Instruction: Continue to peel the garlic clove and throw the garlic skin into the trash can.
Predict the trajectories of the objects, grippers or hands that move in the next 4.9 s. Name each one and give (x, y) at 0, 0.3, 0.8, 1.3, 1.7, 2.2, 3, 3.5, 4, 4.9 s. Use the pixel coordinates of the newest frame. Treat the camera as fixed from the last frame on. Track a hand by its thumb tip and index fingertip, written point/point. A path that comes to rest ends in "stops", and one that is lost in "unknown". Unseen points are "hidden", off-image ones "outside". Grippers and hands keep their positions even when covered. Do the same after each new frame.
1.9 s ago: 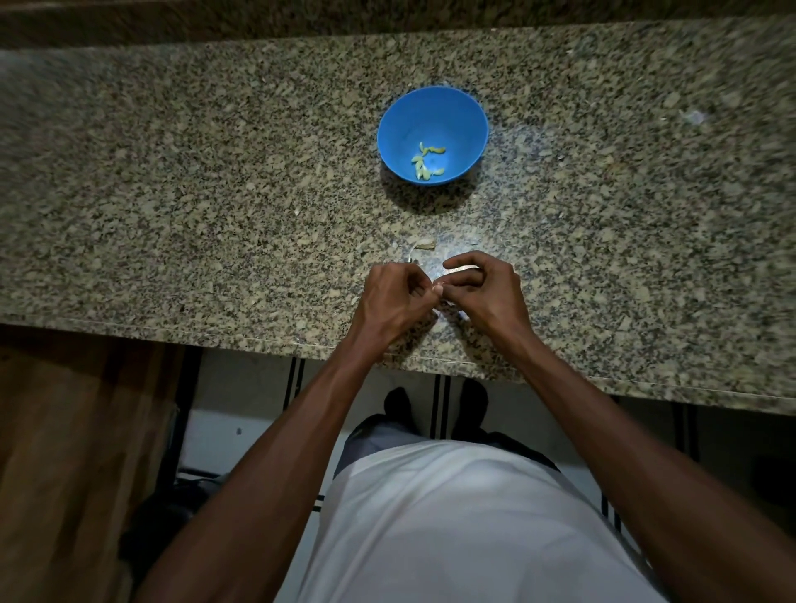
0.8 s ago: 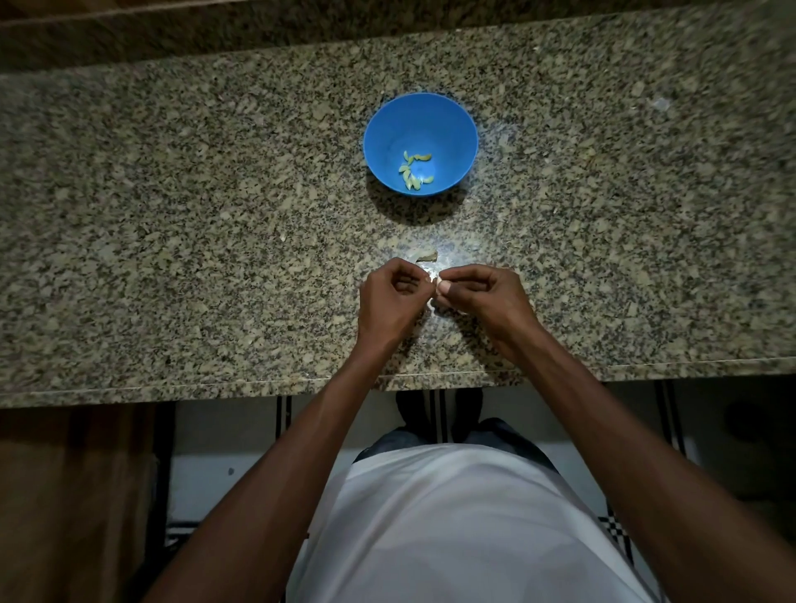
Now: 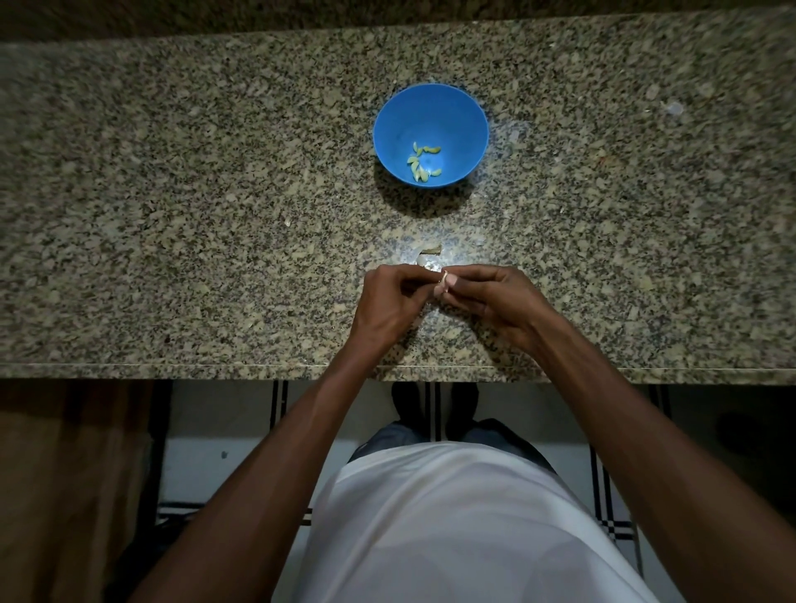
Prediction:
left hand: (438, 287)/(438, 275) (440, 291)/(439, 281) (440, 280)/(442, 271) (419, 270)/(425, 265) (445, 273)/(436, 271) (437, 264)/(436, 277) (438, 283)/(438, 276) (446, 280)/(442, 275) stops

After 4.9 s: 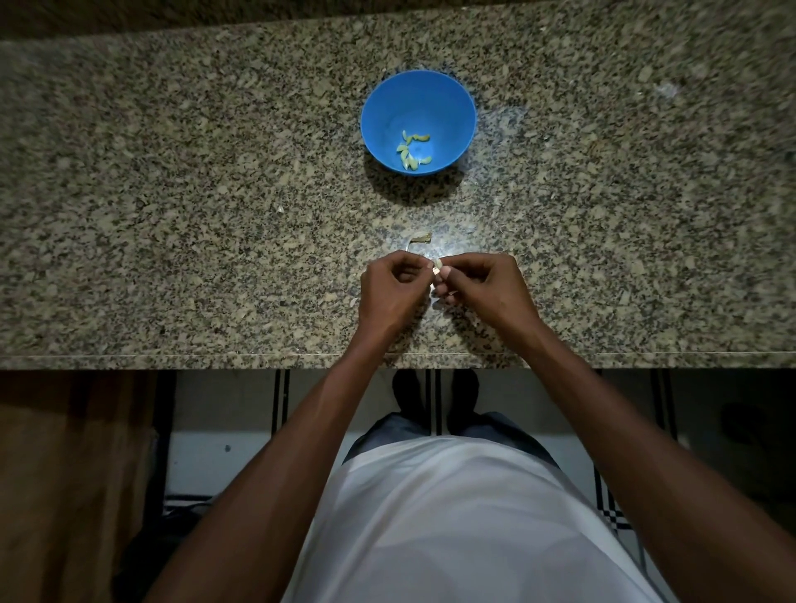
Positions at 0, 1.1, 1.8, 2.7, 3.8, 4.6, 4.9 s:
right hand: (446, 271)/(441, 268) (447, 267)/(441, 270) (446, 270)/(444, 276) (440, 277)/(441, 286) (439, 265)/(438, 273) (441, 276)/(443, 272) (434, 278)/(438, 266)

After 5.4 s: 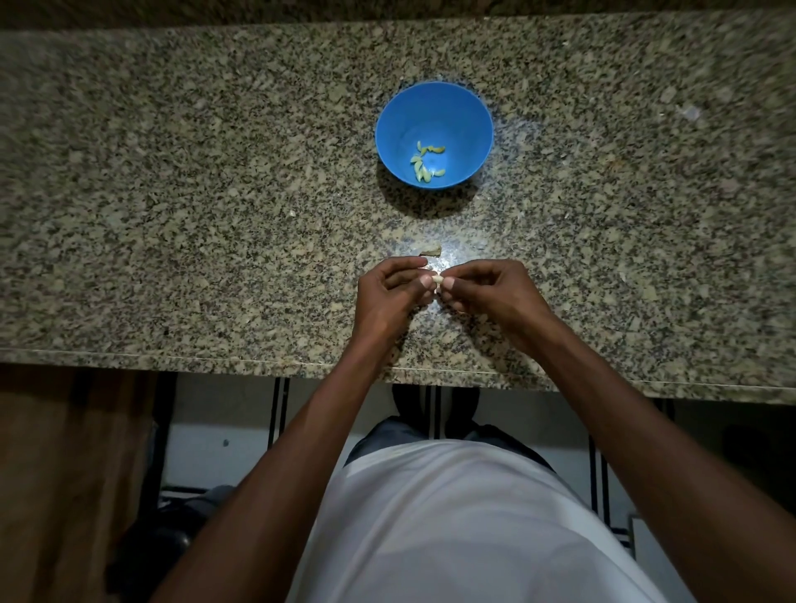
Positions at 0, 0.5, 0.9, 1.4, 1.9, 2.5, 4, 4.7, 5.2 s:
small garlic clove: (438, 280) (438, 280) (448, 279) (466, 282) (488, 237) (486, 221) stops
garlic skin scraps: hidden hidden (426, 276) (424, 278) (430, 293) stops
left hand: (428, 283)/(423, 268) (431, 282)/(429, 277) (423, 282)/(420, 275) (420, 278)/(418, 279) (413, 288)/(410, 288) (418, 278)/(409, 276) (395, 287)/(398, 269) (360, 296)/(383, 271) (411, 338)/(396, 297)
right hand: (448, 284)/(446, 280) (444, 285)/(443, 282) (453, 282)/(455, 279) (471, 284)/(469, 276) (492, 235)/(489, 227) (489, 265)/(494, 272) (495, 325)/(480, 309) (471, 309)/(462, 303) (443, 334)/(437, 305)

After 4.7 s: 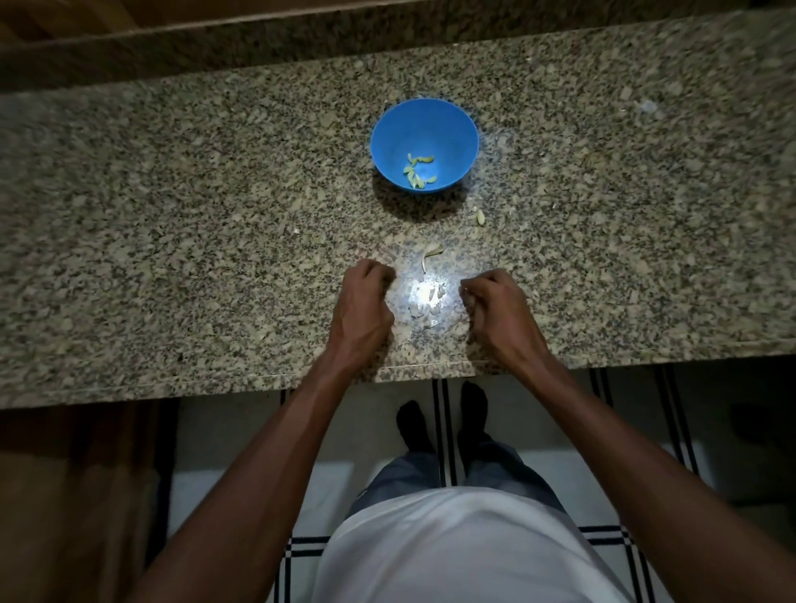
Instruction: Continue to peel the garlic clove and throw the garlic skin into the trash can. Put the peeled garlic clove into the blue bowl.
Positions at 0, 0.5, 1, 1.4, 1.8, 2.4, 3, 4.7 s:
garlic skin scraps: (434, 296) (434, 296) (427, 314) (400, 308) (369, 301) (93, 565) outside outside
left hand: (371, 300)/(390, 274) (426, 333)/(406, 297) (415, 325)/(419, 325) (418, 334)/(419, 339) (372, 307)/(379, 314) (80, 598)/(85, 591) outside outside
right hand: (479, 299)/(469, 295) (455, 327)/(446, 300) (436, 331)/(428, 324) (449, 339)/(442, 343) (393, 298)/(392, 302) (74, 562)/(65, 571) outside outside

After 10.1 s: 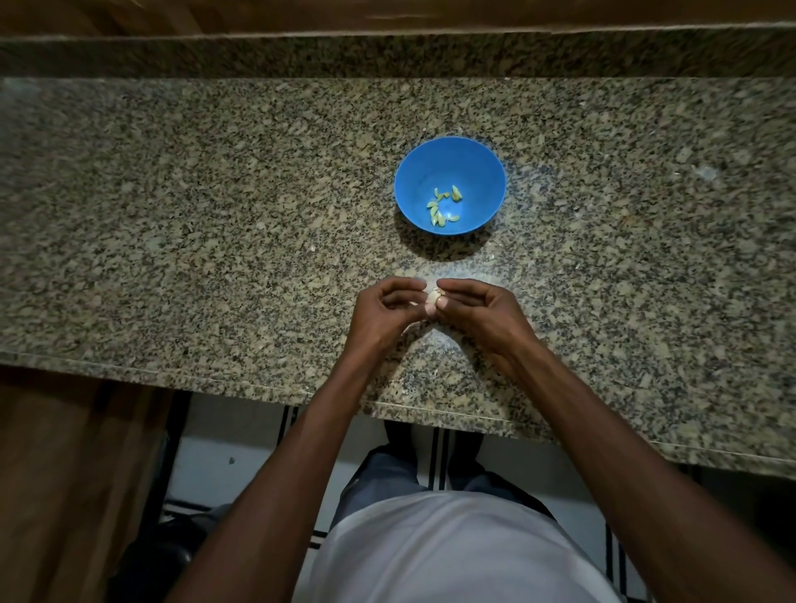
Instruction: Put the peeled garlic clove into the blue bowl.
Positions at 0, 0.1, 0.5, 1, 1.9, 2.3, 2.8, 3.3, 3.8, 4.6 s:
garlic clove with long stem: (434, 297) (435, 295) (440, 301) (438, 305) (448, 312) (446, 307) (438, 310) (439, 319) (425, 318) hidden
left hand: (433, 312)/(422, 292) (435, 311)/(423, 289) (441, 305)/(434, 296) (437, 307)/(433, 296) (408, 310)/(412, 303) (405, 310)/(407, 299) (435, 306)/(429, 303) (431, 315)/(431, 315) (421, 318)/(420, 316) (416, 332)/(411, 303)
right hand: (437, 304)/(438, 288) (436, 304)/(436, 289) (441, 305)/(441, 294) (436, 310)/(434, 302) (451, 304)/(445, 304) (447, 312)/(443, 300) (435, 309)/(438, 310) (447, 326)/(446, 318) (420, 321)/(427, 314) (420, 330)/(438, 314)

